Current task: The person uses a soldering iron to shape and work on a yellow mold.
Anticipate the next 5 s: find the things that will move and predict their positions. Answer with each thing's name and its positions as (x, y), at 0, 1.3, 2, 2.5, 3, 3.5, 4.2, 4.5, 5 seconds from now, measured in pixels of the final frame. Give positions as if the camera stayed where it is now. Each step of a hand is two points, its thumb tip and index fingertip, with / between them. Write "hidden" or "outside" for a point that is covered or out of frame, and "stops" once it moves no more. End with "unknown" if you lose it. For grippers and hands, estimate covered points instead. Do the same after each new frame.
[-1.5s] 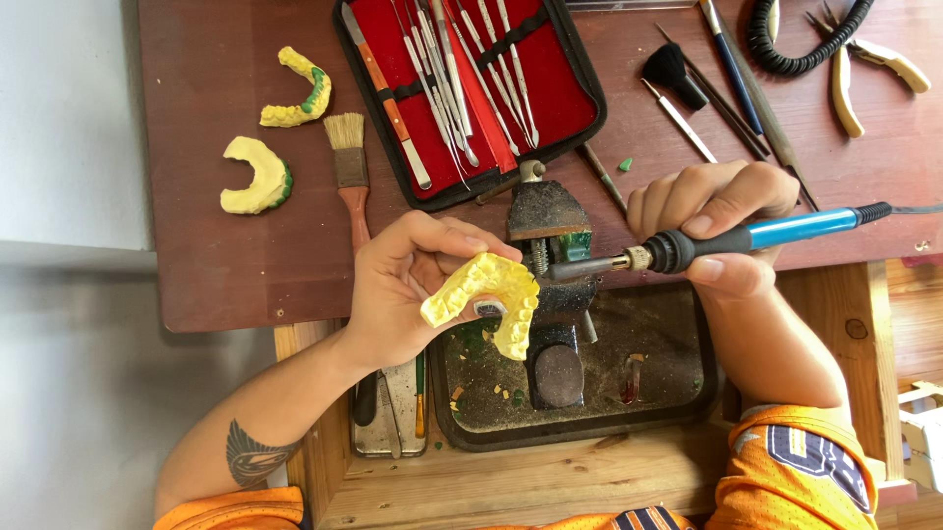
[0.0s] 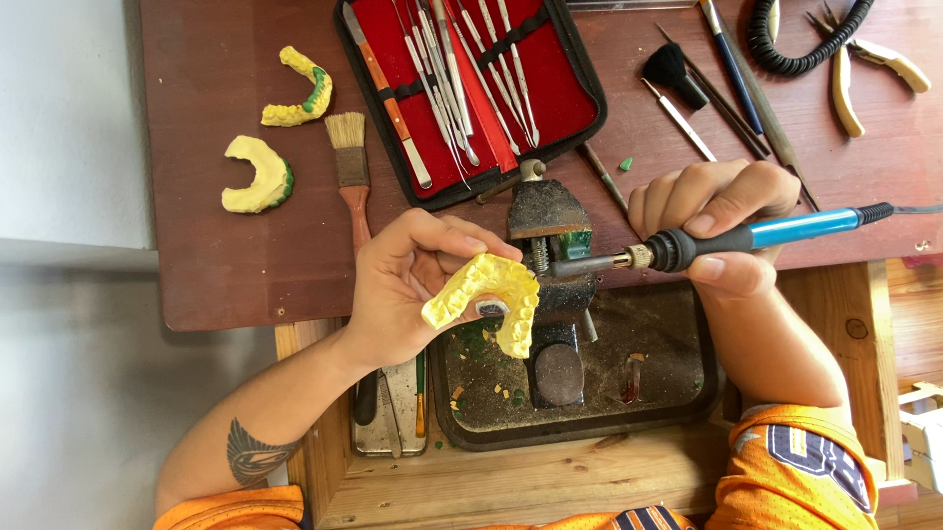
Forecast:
blue soldering iron: (722, 241) (724, 240) (769, 202) (769, 200) (768, 199) (768, 198) (728, 250) (721, 254) (714, 259)
left hand: (488, 312)/(475, 254) (488, 309)/(478, 254) (476, 289)/(468, 216) (483, 306)/(478, 248) (478, 305)/(480, 253) (473, 308)/(476, 242) (473, 307)/(476, 244) (475, 307)/(478, 243) (477, 284)/(492, 230)
right hand: (699, 270)/(704, 233) (701, 268)/(706, 231) (752, 216)/(755, 190) (751, 213)/(753, 187) (749, 210)/(749, 188) (749, 212)/(749, 187) (707, 279)/(710, 245) (696, 285)/(701, 251) (690, 287)/(692, 258)

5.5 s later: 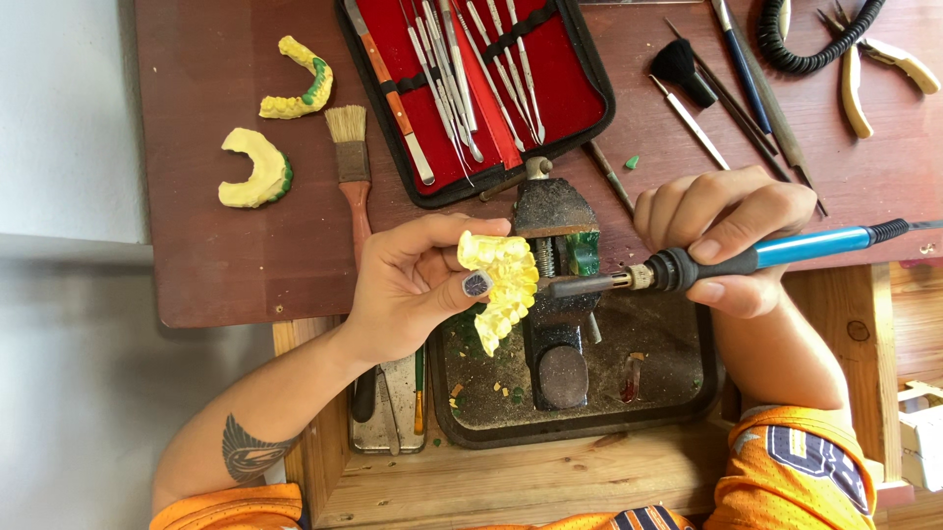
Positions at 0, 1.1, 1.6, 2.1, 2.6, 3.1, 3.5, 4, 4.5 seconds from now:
blue soldering iron: (726, 261) (727, 260) (728, 260) (730, 257) (730, 256) (774, 213) (777, 202) stops
left hand: (483, 284)/(496, 230) (483, 284)/(496, 229) (482, 284)/(494, 226) (482, 286)/(495, 227) (482, 284)/(495, 229) (481, 309)/(482, 249) (486, 320)/(491, 262) stops
right hand: (700, 292)/(704, 259) (697, 291)/(707, 261) (699, 289)/(707, 259) (702, 289)/(712, 255) (702, 287)/(711, 253) (759, 224)/(764, 191) (761, 211)/(760, 185) stops

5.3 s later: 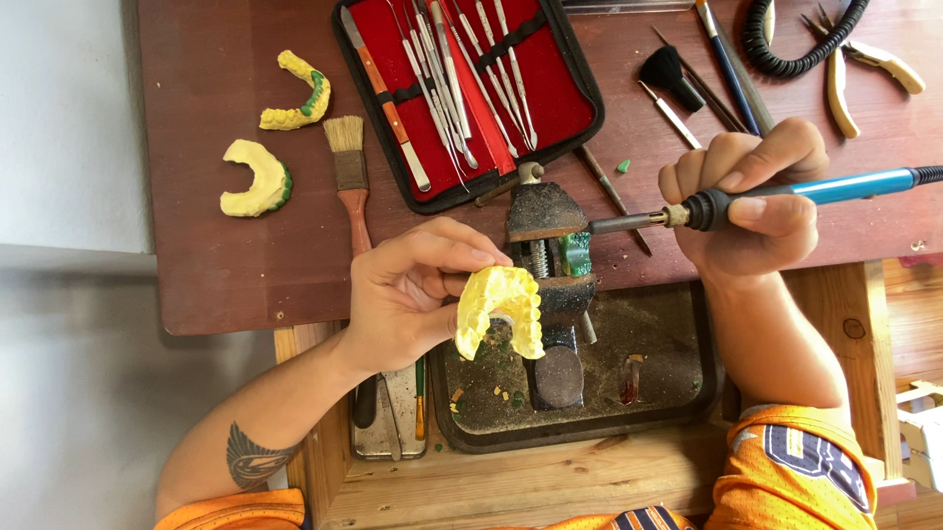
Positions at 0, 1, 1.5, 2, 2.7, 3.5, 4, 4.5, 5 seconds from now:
yellow dental mold: (501, 293) (514, 308) stops
blue soldering iron: (760, 200) (718, 251) (709, 255) (710, 254) (711, 251) stops
left hand: (481, 318)/(486, 263) (493, 332)/(483, 297) stops
right hand: (743, 208)/(743, 186) (697, 279)/(705, 241) (686, 286)/(691, 249) (686, 282)/(691, 245) (687, 278)/(690, 241) (689, 278)/(693, 241) stops

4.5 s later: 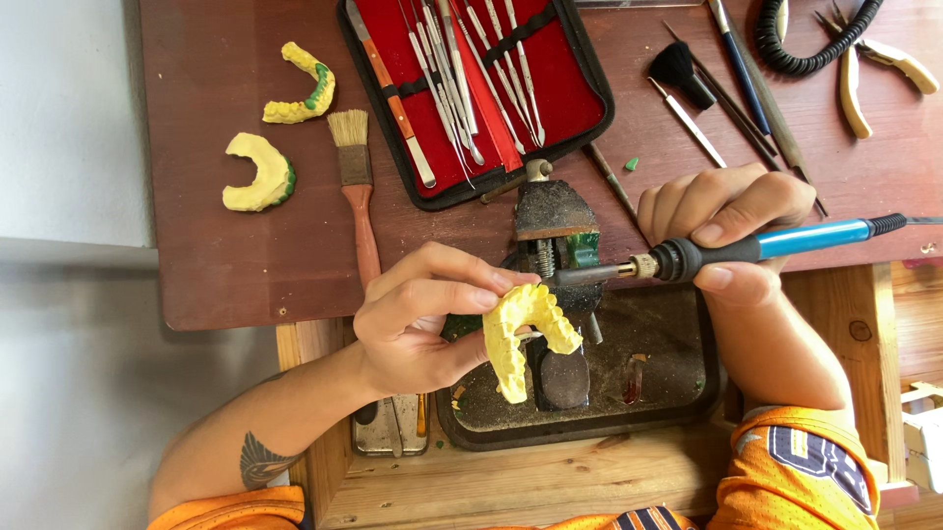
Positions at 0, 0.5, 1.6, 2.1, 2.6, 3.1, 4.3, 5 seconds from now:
yellow dental mold: (523, 309) (523, 309) (503, 290) (501, 278) (507, 274) (508, 265) (518, 282) (521, 281)
blue soldering iron: (728, 252) (729, 252) (777, 210) (774, 198) (774, 199) (773, 199) (780, 209) (716, 269)
left hand: (502, 336)/(488, 301) (500, 338)/(486, 303) (480, 308)/(477, 247) (469, 292)/(452, 230) (464, 289)/(493, 277) (486, 342)/(502, 278) (491, 350)/(498, 290) (493, 349)/(497, 286)
right hand: (704, 278)/(709, 240) (703, 280)/(711, 242) (763, 223)/(761, 192) (757, 207)/(757, 184) (756, 209)/(756, 187) (759, 208)/(756, 187) (767, 216)/(766, 192) (690, 300)/(691, 266)

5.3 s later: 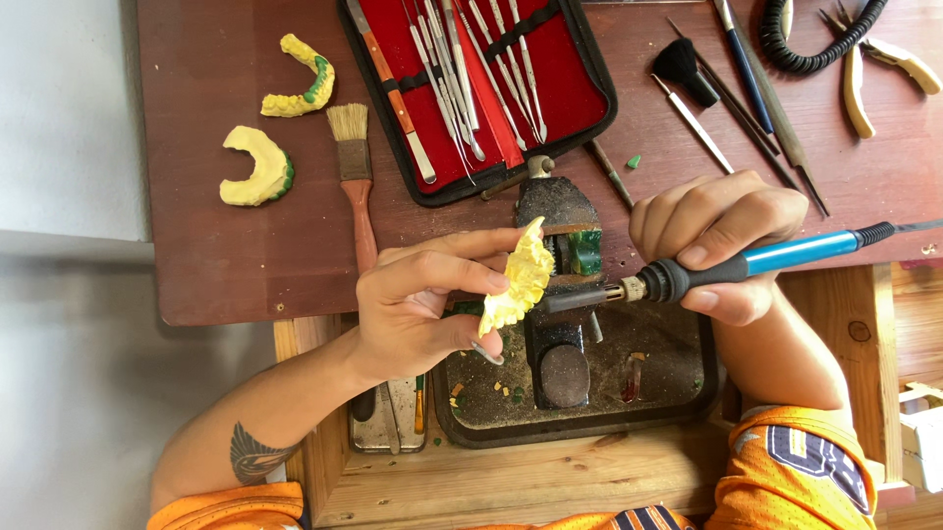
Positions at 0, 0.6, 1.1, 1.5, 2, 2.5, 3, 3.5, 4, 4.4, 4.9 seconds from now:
yellow dental mold: (523, 278) (523, 279) (524, 281) (524, 283) (524, 282) (524, 282) (523, 282) (523, 282) (517, 263) stops
blue soldering iron: (716, 269) (715, 267) (715, 267) (714, 266) (715, 266) (717, 264) (717, 266) (720, 265) (781, 209) (775, 204) (774, 203)
left hand: (495, 343)/(500, 283) (497, 346)/(498, 284) (496, 346)/(501, 289) (497, 349)/(501, 291) (493, 349)/(501, 287) (492, 345)/(501, 287) (493, 348)/(501, 289) (493, 347)/(501, 289) (475, 311)/(489, 263) (471, 312)/(487, 258) (471, 294)/(484, 245)
right hand: (689, 299)/(693, 264) (688, 295)/(692, 261) (690, 293)/(690, 259) (691, 293)/(691, 259) (692, 295)/(690, 261) (695, 290)/(695, 257) (694, 293)/(695, 259) (695, 291)/(696, 257) (767, 219)/(769, 192) (758, 211)/(755, 189) (760, 209)/(754, 188)

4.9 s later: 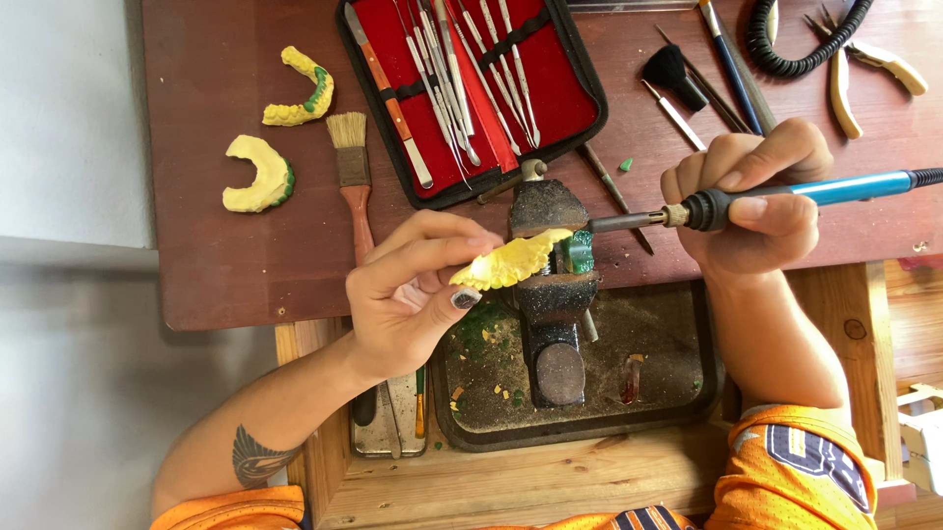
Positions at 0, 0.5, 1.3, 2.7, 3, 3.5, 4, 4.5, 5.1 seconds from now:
yellow dental mold: (510, 262) (511, 265) (522, 273) stops
blue soldering iron: (759, 202) (762, 201) (705, 265) stops
left hand: (466, 293)/(479, 246) (469, 308)/(485, 259) (497, 324)/(496, 279) stops
right hand: (745, 208)/(739, 188) (745, 208)/(742, 187) (685, 295)/(685, 262) (680, 289)/(681, 257) stops

